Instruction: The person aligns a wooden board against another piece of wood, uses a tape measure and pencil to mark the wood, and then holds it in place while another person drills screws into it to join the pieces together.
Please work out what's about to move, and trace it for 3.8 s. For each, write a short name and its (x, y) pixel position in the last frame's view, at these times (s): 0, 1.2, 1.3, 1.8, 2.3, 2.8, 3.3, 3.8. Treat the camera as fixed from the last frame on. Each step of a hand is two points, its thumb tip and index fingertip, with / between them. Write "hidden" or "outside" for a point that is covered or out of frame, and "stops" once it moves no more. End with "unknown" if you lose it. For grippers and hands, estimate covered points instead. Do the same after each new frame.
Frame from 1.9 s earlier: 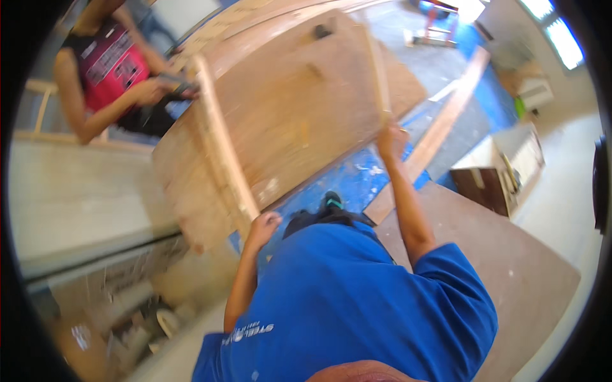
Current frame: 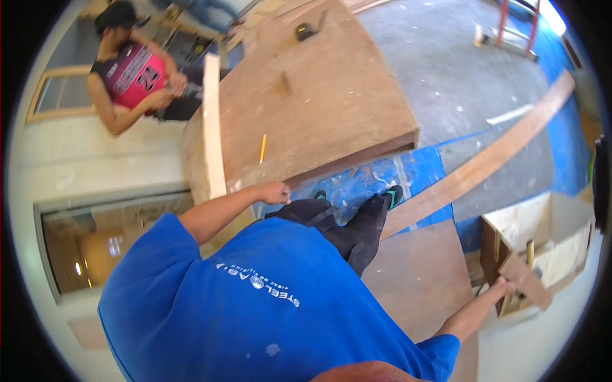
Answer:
long L-shaped wooden board assembly: (211, 129) (211, 129) (211, 129) (211, 129) (211, 129) (211, 129) (211, 129) (222, 148)
short plywood offcut: (525, 281) (295, 330) stops
left hand: (290, 203)/(286, 201) (252, 210)/(253, 203) (246, 214)/(247, 208) (220, 234)/(222, 231) (220, 235)/(221, 233) (214, 230)/(215, 227) (225, 233)/(226, 230) (225, 235)/(226, 234)
right hand: (520, 272)/(520, 268) (373, 206)/(376, 203) (354, 190)/(359, 189) (277, 163)/(272, 144) (278, 168)/(273, 144) (257, 192)/(258, 173) (223, 198)/(235, 185) (226, 199)/(234, 187)

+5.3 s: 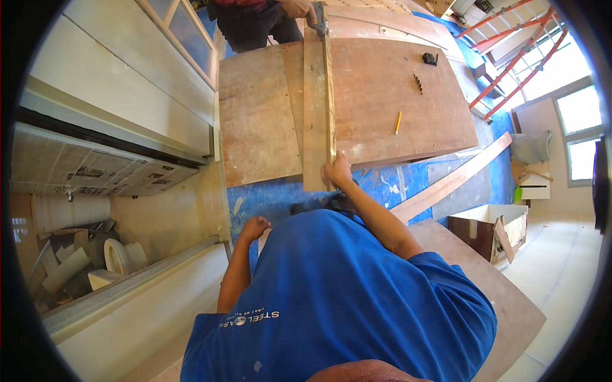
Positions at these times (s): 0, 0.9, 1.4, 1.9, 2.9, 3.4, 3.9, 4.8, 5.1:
left hand: (270, 223)/(265, 226) (267, 224)/(264, 227) (260, 235)/(260, 237) stops

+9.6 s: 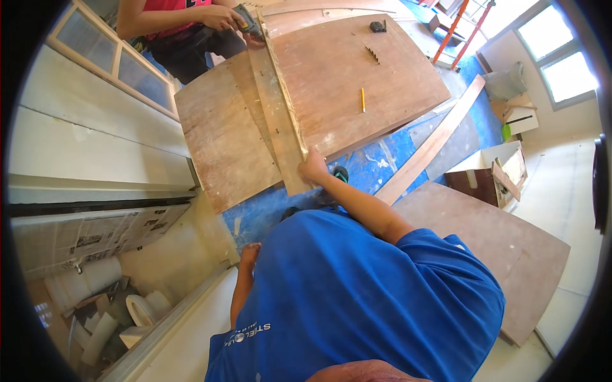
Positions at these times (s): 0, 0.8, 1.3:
left hand: (260, 243)/(262, 246) (260, 221)/(259, 226) (313, 146)/(293, 130)
right hand: (305, 164)/(309, 153) (298, 160)/(311, 145) (368, 180)/(369, 174)

